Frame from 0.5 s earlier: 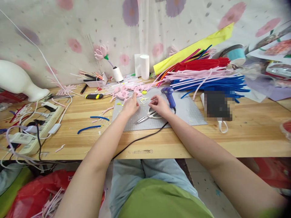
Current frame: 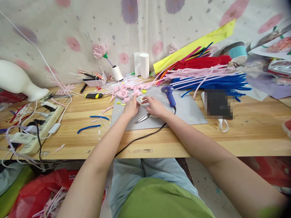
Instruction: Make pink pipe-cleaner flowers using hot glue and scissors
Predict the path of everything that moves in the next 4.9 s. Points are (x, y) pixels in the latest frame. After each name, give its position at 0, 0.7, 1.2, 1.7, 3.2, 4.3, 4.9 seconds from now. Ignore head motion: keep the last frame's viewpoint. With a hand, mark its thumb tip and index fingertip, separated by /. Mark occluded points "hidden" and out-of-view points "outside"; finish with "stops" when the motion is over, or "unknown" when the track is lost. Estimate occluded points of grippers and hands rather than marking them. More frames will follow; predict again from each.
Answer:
yellow paper square: hidden (128, 109) (128, 109) (127, 110) (119, 114) stops
left hand: (137, 108)/(140, 97) (111, 101)/(110, 100) (117, 105)/(117, 107) (123, 111)/(123, 106) (129, 112)/(127, 101) (125, 109)/(123, 103) (115, 108)/(112, 103)
right hand: (148, 107)/(142, 100) (147, 107)/(141, 103) (148, 105)/(144, 103) (133, 111)/(128, 108) (138, 110)/(135, 107) (136, 106)/(132, 102) (143, 101)/(140, 98)

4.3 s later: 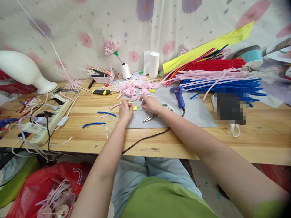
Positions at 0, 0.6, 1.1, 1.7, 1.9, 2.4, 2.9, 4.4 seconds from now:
left hand: (132, 107)/(130, 101) (122, 105)/(120, 100) (120, 104)/(116, 99) (121, 102)/(117, 97) (122, 102)/(119, 92) (128, 102)/(130, 95) (129, 104)/(126, 93) (133, 102)/(127, 97)
right hand: (144, 105)/(139, 101) (150, 100)/(148, 97) (149, 102)/(149, 103) (152, 103)/(150, 99) (152, 101)/(149, 98) (150, 103)/(149, 101) (144, 102)/(143, 100) (136, 101)/(138, 98)

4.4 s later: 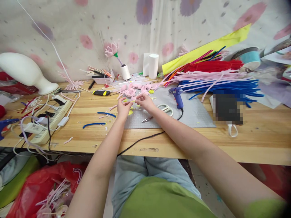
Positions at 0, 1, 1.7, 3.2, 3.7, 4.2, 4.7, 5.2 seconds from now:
left hand: (133, 102)/(127, 98) (129, 106)/(130, 98) (140, 110)/(143, 102) (137, 110)/(138, 98) (136, 110)/(135, 97) (107, 104)/(112, 100) (134, 106)/(136, 102) (132, 105)/(133, 105)
right hand: (135, 101)/(137, 99) (178, 98)/(184, 98) (174, 95)/(176, 95) (152, 103)/(155, 99) (140, 103)/(145, 99) (138, 105)/(142, 101) (135, 104)/(140, 102) (149, 97)/(153, 96)

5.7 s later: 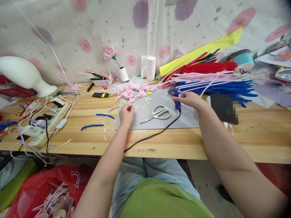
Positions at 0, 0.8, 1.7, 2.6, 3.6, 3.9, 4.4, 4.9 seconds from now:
blue hot glue gun: (176, 95) (152, 102) (152, 103) (174, 92) (157, 101) (151, 104) (152, 104) (171, 95)
short white stamen stick: (134, 107) (135, 107) (136, 108) (124, 106) (135, 108) (135, 108) (136, 108) (124, 105)
left hand: (132, 107)/(133, 107) (134, 110)/(135, 110) (134, 109)/(135, 111) (123, 106)/(123, 106) (133, 110)/(133, 111) (133, 110)/(134, 111) (133, 109)/(134, 111) (124, 106)/(124, 106)
right hand: (170, 100)/(179, 102) (148, 109)/(150, 107) (148, 109)/(150, 108) (168, 96)/(172, 96) unknown

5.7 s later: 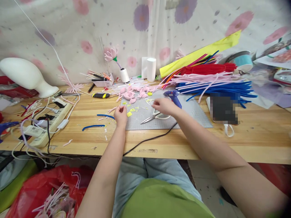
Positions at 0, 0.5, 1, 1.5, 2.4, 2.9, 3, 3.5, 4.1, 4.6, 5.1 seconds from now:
short white stamen stick: (125, 107) (124, 108) (133, 107) (138, 108) stops
small yellow paper scrap: (133, 110) (132, 109) (141, 108) stops
left hand: (125, 106)/(125, 107) (124, 107)/(124, 107) (132, 109)/(133, 110) (136, 110)/(137, 112) (136, 110)/(138, 112) (137, 110)/(137, 113) (137, 111)/(137, 113) (138, 111)/(138, 110) (127, 106)/(130, 105) (138, 109)/(141, 108) (138, 108)/(139, 109)
right hand: (153, 107)/(155, 108) (135, 109)/(133, 105) (141, 109)/(143, 104) (143, 110)/(144, 104) (141, 110)/(143, 104) (141, 110)/(143, 104) (141, 110)/(143, 104) (141, 110)/(144, 104) (142, 111)/(144, 104) (142, 110)/(143, 105) (140, 109)/(142, 104)

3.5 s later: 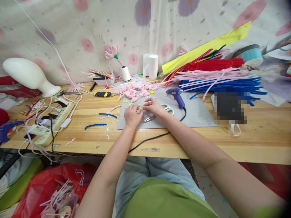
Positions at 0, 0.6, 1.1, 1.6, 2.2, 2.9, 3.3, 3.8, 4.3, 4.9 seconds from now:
left hand: (140, 110)/(140, 108) (129, 104)/(132, 103) (140, 107)/(143, 106) (140, 106)/(141, 107) (139, 105)/(139, 106) (139, 104)/(137, 104) (137, 101)/(140, 104) (141, 104)/(140, 106) stops

